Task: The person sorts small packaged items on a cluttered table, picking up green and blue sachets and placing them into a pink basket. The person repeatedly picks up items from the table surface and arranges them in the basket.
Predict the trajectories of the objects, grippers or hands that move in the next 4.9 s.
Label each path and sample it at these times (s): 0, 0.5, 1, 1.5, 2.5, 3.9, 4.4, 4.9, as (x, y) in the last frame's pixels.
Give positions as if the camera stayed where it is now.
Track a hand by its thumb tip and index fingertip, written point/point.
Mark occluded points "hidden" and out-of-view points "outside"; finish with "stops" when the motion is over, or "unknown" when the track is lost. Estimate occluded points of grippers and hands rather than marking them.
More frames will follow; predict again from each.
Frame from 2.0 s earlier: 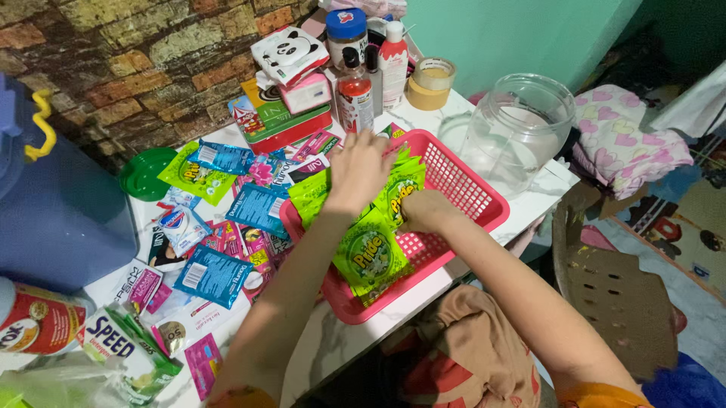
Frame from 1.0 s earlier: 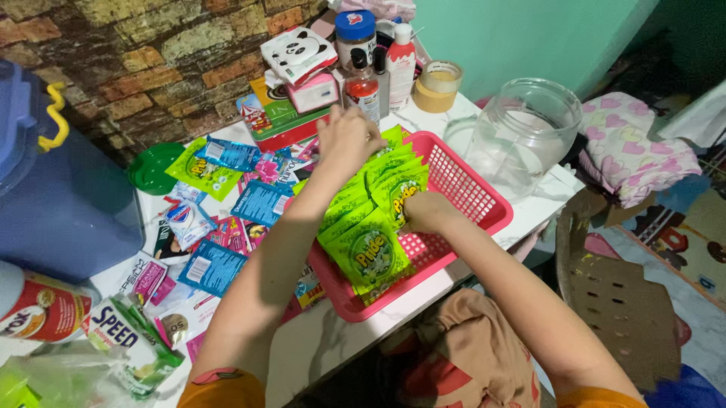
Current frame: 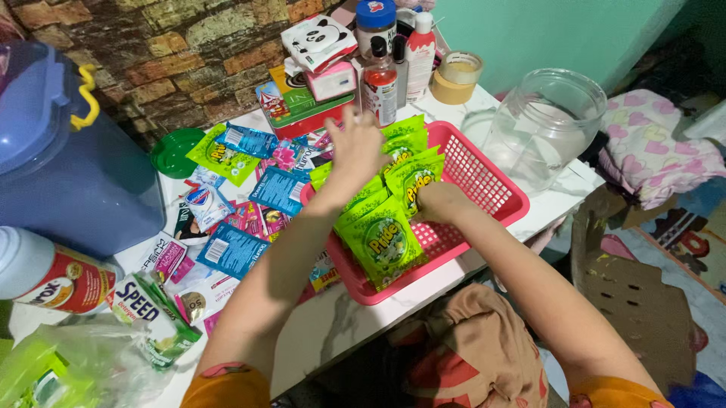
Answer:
green Pride sachet: (222, 154) (222, 154) (222, 154) (200, 156) (215, 140) (213, 263) (167, 278) (187, 297)
row of green Pride sachets: (411, 161) (413, 164) (413, 168) (381, 180) stops
left hand: (385, 164)/(374, 143) (401, 164)/(387, 155) (394, 171)/(390, 156) (254, 162)/(247, 154) (229, 155)/(226, 159) (187, 254)/(202, 240) (182, 256)/(181, 252) (188, 270)/(186, 263)
right hand: (416, 224)/(423, 211) (416, 226)/(425, 214) (418, 226)/(426, 216) (354, 199)/(366, 194) (237, 256)/(235, 253) (256, 238)/(262, 236) (238, 241)/(251, 206) (231, 243)/(231, 234)

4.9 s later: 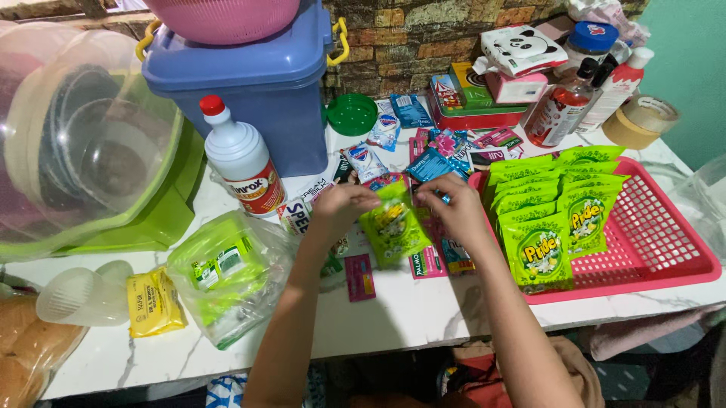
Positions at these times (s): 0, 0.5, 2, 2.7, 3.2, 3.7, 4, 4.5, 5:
green Pride sachet: (392, 224) (388, 228) (407, 190) (421, 197) (453, 183) (538, 183) (677, 176) (659, 224) (617, 230)
row of green Pride sachets: (589, 195) (589, 195) (589, 195) (589, 195) (589, 195) (589, 195) (596, 186) (609, 171) (590, 174)
left hand: (377, 205)/(372, 199) (364, 205)/(355, 202) (392, 179)/(395, 175) (416, 188)/(405, 193) (435, 172)/(434, 173) (524, 181)/(520, 169) (617, 169)/(618, 177) (612, 188)/(591, 188) (589, 221)/(566, 190)
right hand: (423, 196)/(424, 189) (395, 202)/(401, 198) (408, 213)/(438, 148) (430, 189)/(433, 173) (470, 191)/(468, 180) (549, 164)/(554, 185) (653, 184)/(654, 170) (654, 219)/(641, 213) (616, 222)/(617, 224)

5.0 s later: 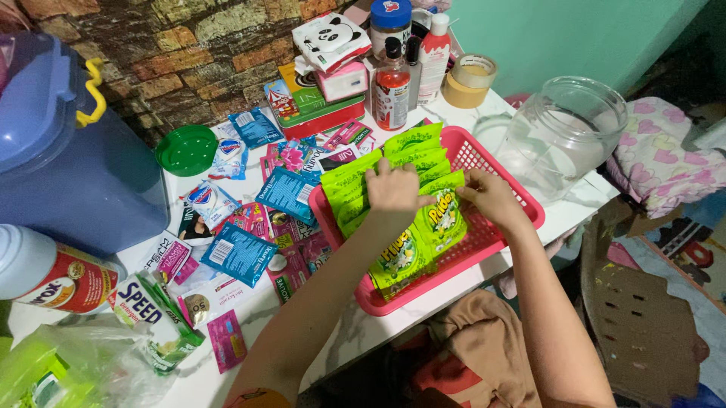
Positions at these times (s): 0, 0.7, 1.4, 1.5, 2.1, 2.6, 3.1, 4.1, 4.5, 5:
green Pride sachet: (441, 213) (463, 192) (449, 199) (446, 199) (446, 199) (440, 203) (439, 201) (437, 191) (433, 200) (431, 197)
left hand: (431, 202)/(404, 177) (439, 187)/(440, 178) (417, 180)/(408, 174) (428, 182)/(423, 179) (431, 196)/(415, 194) (415, 160)/(397, 156) (415, 178)/(417, 176) (406, 161)/(404, 153) (398, 141)/(393, 136) (401, 160)/(390, 159)
right hand: (459, 191)/(461, 192) (443, 243)/(441, 234) (431, 240)/(444, 236) (431, 242)/(442, 236) (430, 241)/(443, 236) (428, 239)/(443, 238) (427, 241)/(440, 239) (424, 231)/(446, 233) (450, 190)/(448, 180) (447, 184)/(444, 161)

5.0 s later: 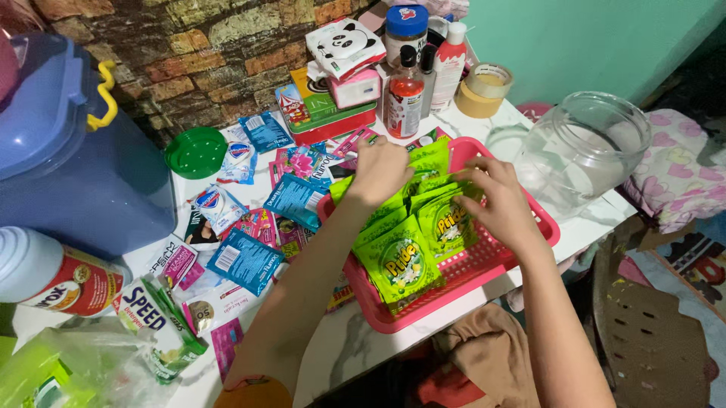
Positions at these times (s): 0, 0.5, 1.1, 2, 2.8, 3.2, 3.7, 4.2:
row of green Pride sachets: (386, 238) (386, 238) (386, 238) (376, 238) (382, 237) (380, 241) (382, 246) (399, 257)
left hand: (412, 174)/(401, 172) (414, 185)/(410, 182) (388, 185)/(383, 179) (352, 242)/(336, 221) (357, 226)/(345, 213) (360, 229)/(351, 214) (364, 238)/(358, 224) (410, 266)/(428, 195)
right hand: (459, 202)/(457, 178) (453, 204)/(456, 191) (448, 208)/(449, 193) (393, 268)/(394, 258) (391, 261)/(390, 251) (388, 260)/(386, 250) (381, 249)/(375, 238) (408, 312)/(415, 305)

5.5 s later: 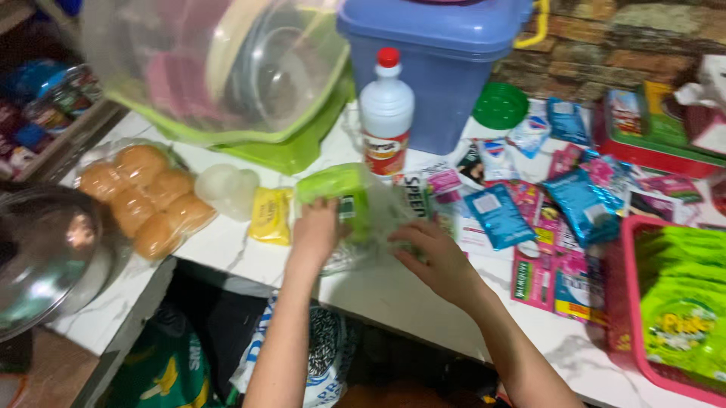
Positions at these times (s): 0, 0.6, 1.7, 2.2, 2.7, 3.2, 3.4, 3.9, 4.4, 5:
blue Downy sachet: (584, 206) (584, 206) (557, 171) (498, 167) (483, 173) (509, 154) (507, 154) (566, 183) (695, 268) outside
blue Downy sachet: hidden hidden hidden (515, 219) (513, 196) stops
left hand: (348, 223)/(337, 201) (467, 238)/(471, 222) (520, 213)/(523, 205) (490, 148)/(498, 148) (474, 154)/(480, 163) (494, 166)/(521, 172) (529, 182)/(511, 161) (571, 189)/(553, 227) outside outside
right hand: (398, 256)/(392, 238) (412, 240)/(418, 214) (557, 180)/(554, 176) (549, 174)/(551, 171) (516, 185)/(531, 167) (512, 169)/(535, 142) (504, 179)/(528, 146) (604, 168)/(639, 144) (686, 269)/(689, 264) outside

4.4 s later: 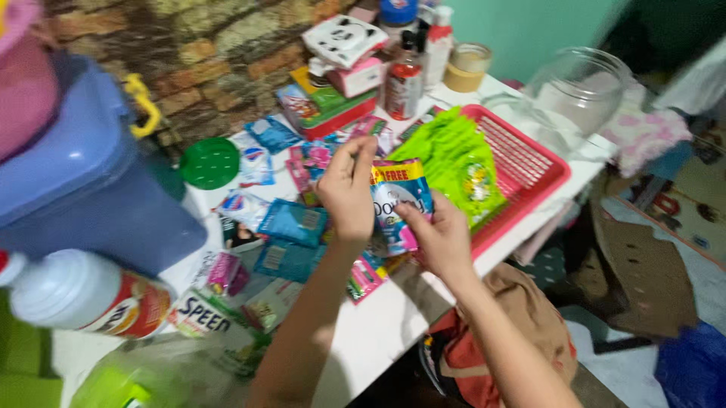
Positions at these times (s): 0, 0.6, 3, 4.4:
blue Downy sachet: (399, 206) (527, 111) (497, 150) (497, 150)
blue Downy sachet: (295, 222) (295, 222) (319, 213) (295, 223)
left hand: (371, 144)/(372, 140) (509, 184)/(503, 172) (303, 193)/(292, 171) (299, 222)/(324, 205)
right hand: (399, 206)/(399, 199) (527, 116)/(537, 112) (311, 195)/(289, 184) (288, 205)/(270, 179)

